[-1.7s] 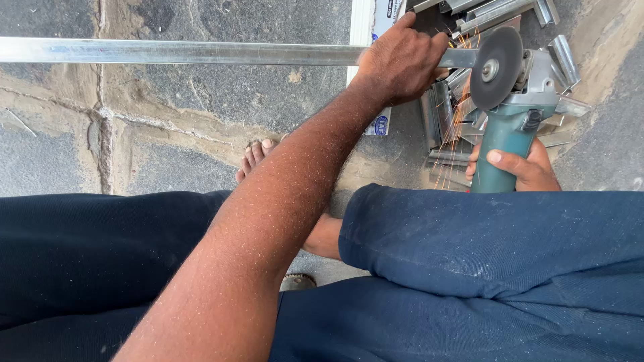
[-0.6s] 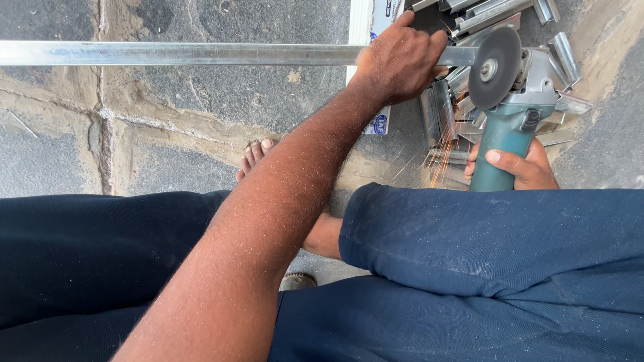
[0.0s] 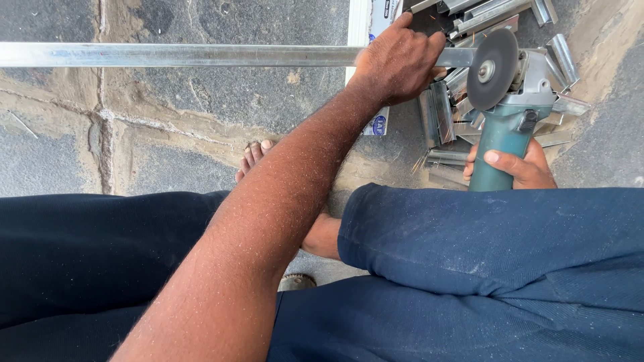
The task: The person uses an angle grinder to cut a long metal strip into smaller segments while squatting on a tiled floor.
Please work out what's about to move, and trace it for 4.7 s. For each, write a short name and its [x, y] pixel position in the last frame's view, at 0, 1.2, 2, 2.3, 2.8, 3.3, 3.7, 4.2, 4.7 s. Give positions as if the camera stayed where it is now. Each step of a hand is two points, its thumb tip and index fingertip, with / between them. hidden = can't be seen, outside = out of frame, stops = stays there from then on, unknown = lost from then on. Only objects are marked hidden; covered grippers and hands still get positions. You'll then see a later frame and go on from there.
right hand: [491, 155]/[486, 134] [492, 156]/[483, 134] [491, 152]/[489, 131] [491, 150]/[490, 128] [492, 151]/[489, 128] [491, 148]/[487, 126] [491, 148]/[490, 126] [494, 146]/[492, 120] [496, 145]/[489, 126]

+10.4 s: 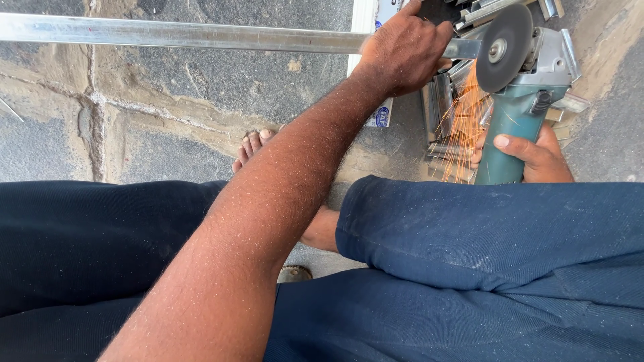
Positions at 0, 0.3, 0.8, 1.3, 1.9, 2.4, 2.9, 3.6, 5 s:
right hand: [500, 139]/[503, 112] [500, 141]/[495, 121] [497, 146]/[492, 124] [496, 146]/[492, 125] [495, 147]/[498, 122] [494, 148]/[496, 123] [492, 147]/[489, 125] [492, 147]/[496, 120] [493, 146]/[494, 122]

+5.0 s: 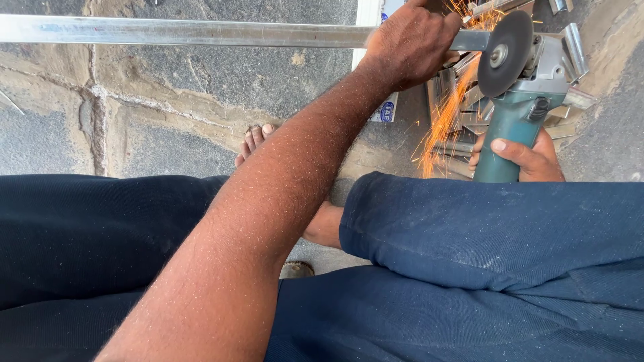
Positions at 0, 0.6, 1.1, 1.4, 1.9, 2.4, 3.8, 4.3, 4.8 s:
right hand: [498, 145]/[500, 121] [498, 143]/[496, 120] [500, 140]/[494, 122] [502, 137]/[496, 120] [503, 137]/[504, 114] [500, 137]/[500, 116] [500, 135]/[501, 111] stops

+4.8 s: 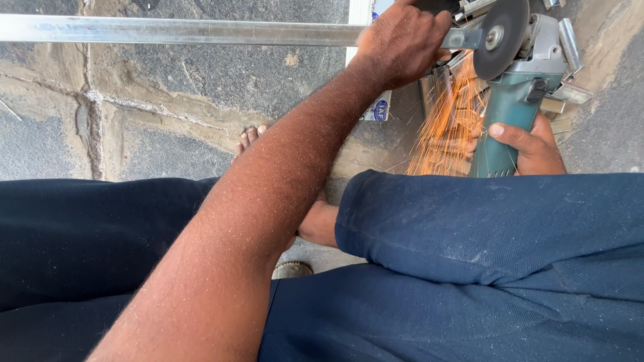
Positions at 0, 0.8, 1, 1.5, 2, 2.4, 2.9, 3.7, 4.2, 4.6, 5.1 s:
teal angle grinder: [514, 83] [506, 91] [522, 94] [543, 114] [560, 103] [528, 103] [527, 94] [522, 90] stops
long metal strip: [252, 33] [244, 35] [237, 36] [223, 51] [255, 39] [272, 29] [279, 23] stops
left hand: [450, 53]/[427, 33] [448, 53]/[426, 34] [447, 59]/[426, 40] [415, 68]/outside [260, 63]/[234, 53] [304, 44]/[257, 46] [306, 41]/[259, 36] [306, 44]/[260, 37] [306, 42]/[259, 35] stops
right hand: [495, 128]/[497, 102] [488, 135]/[486, 116] [504, 143]/[492, 121] [520, 169]/[508, 135] [522, 154]/[514, 126] [509, 149]/[503, 124] [505, 146]/[495, 123] [502, 137]/[496, 113] [498, 137]/[498, 111] [499, 138]/[492, 114] [499, 138]/[486, 125]

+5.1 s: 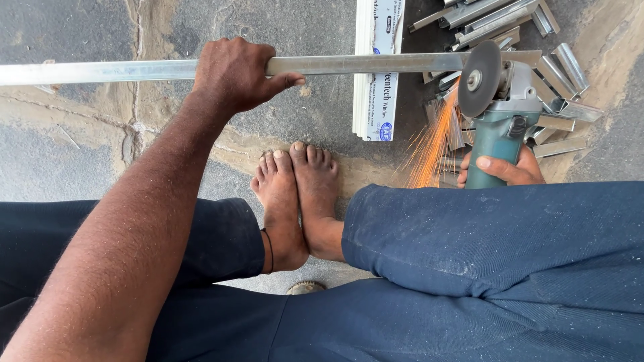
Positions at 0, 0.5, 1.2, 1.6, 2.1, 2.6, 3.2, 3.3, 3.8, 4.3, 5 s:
right hand: [483, 163]/[474, 150] [483, 163]/[477, 144] [485, 159]/[478, 141] [486, 160]/[480, 138] [482, 159]/[476, 137] stops

